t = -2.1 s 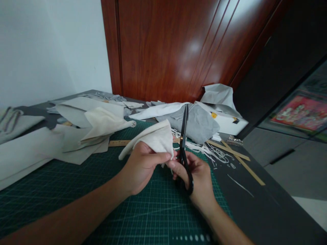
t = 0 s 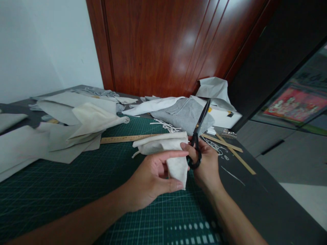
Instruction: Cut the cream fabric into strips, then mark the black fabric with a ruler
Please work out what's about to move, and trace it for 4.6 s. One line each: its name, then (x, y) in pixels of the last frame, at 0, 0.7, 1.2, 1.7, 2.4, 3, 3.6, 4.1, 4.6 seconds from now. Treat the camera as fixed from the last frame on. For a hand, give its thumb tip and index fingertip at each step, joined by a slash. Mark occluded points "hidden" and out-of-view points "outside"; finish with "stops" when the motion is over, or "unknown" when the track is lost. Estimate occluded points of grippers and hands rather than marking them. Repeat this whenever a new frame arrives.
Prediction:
black tailor scissors: (197, 135) (172, 150) (161, 159) (160, 163) (159, 165) stops
cream fabric piece: (171, 154) (142, 118) (132, 107) (134, 109) (138, 112) (138, 112) (137, 111) stops
left hand: (188, 190)/(189, 154) (156, 135)/(150, 102) (149, 128)/(141, 90) (150, 129)/(144, 96) (151, 132)/(146, 99) (152, 132)/(144, 96) (152, 135)/(143, 93) stops
right hand: (182, 146)/(186, 139) (161, 160)/(162, 156) (149, 188)/(149, 157) (145, 191)/(150, 159) (145, 192)/(150, 161) (145, 191)/(147, 168) (149, 194)/(149, 169) (146, 201)/(149, 175) (145, 198)/(150, 176)

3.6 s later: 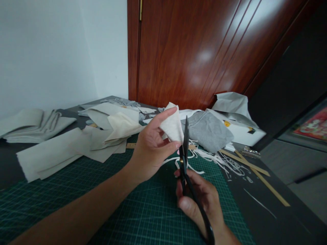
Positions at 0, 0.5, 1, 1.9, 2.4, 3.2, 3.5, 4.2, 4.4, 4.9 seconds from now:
cream fabric piece: (172, 124) (172, 124) (171, 123) (170, 125) (170, 125) (174, 129) (174, 128) (177, 130) stops
left hand: (184, 146)/(178, 110) (185, 147)/(180, 110) (184, 145)/(179, 109) (181, 145)/(178, 110) (182, 145)/(178, 110) (184, 150)/(180, 113) stops
right hand: (178, 200)/(175, 176) (177, 205)/(177, 181) (174, 202)/(176, 182) (172, 199)/(175, 182) (171, 197)/(174, 185) (172, 193)/(176, 181) (173, 192)/(176, 183) (174, 192)/(178, 179) stops

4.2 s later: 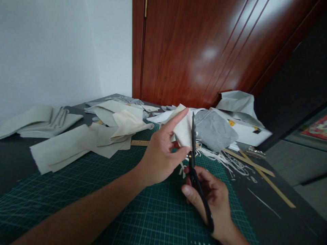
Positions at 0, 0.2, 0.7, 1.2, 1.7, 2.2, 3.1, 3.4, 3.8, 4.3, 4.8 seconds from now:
left hand: (191, 149)/(188, 110) (190, 150)/(187, 110) (191, 149)/(187, 109) (191, 151)/(189, 112) (191, 151)/(190, 110) (191, 154)/(189, 110) (191, 155)/(189, 104) (192, 156)/(189, 106) (194, 163)/(191, 112) stops
right hand: (180, 187)/(183, 175) (180, 187)/(184, 176) (180, 186)/(183, 176) (182, 182)/(184, 176) stops

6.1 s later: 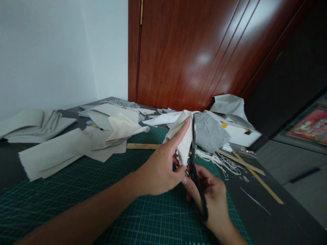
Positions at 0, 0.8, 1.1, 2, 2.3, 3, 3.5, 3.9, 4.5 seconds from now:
black tailor scissors: (194, 165) (196, 164) (196, 164) (189, 167) (188, 168) (185, 170) (186, 170) stops
cream fabric piece: (183, 136) (185, 138) (185, 139) (179, 146) (171, 144) (164, 141) (164, 131) (168, 126) (166, 133)
left hand: (186, 168)/(189, 121) (187, 172)/(192, 126) (192, 173)/(191, 124) (184, 152)/(182, 140) (172, 140)/(171, 134) (169, 127)/(166, 126) (179, 115)/(174, 125) (180, 122)/(177, 125) (180, 135)/(183, 117)
right hand: (179, 182)/(182, 175) (183, 177)/(186, 174) (183, 177)/(186, 171) (178, 181)/(180, 176) (178, 183)/(179, 177) (175, 186)/(176, 181) (176, 185)/(177, 179) (176, 186)/(179, 175) (176, 188)/(179, 174)

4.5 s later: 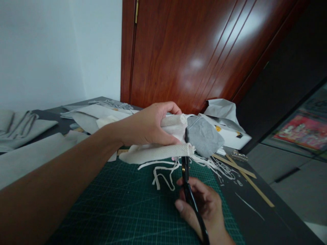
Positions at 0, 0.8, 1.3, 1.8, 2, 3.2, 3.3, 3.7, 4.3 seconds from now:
cream fabric piece: (163, 142) (160, 143) (162, 139) (165, 137) (167, 132) (170, 147) (170, 147) (171, 147) (171, 145)
left hand: (179, 144)/(183, 124) (179, 141)/(180, 138) (180, 130)/(177, 137) (182, 127)/(180, 132) (182, 122)/(180, 128) (184, 131)/(179, 138) (183, 131)/(178, 137) (183, 131)/(179, 138) (183, 138)/(179, 141)
right hand: (174, 203)/(177, 187) (174, 204)/(177, 189) (173, 207)/(178, 187) (173, 210)/(178, 185) (173, 212)/(177, 186) (174, 205)/(177, 184) (174, 205)/(177, 183) (175, 203)/(177, 184) (176, 201)/(179, 184)

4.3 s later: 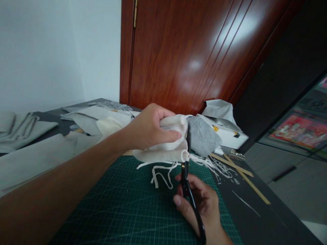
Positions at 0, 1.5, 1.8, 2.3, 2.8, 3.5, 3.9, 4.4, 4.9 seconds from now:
cream fabric piece: (167, 143) (165, 142) (164, 142) (163, 141) (162, 141) (164, 142) (171, 143) (171, 141) (161, 140)
left hand: (179, 137)/(175, 139) (180, 132)/(176, 139) (180, 132)/(175, 139) (179, 131)/(175, 138) (179, 131)/(171, 138) (180, 131)/(177, 125) (182, 118)/(181, 124) (180, 119)/(178, 115) (179, 130)/(176, 129)

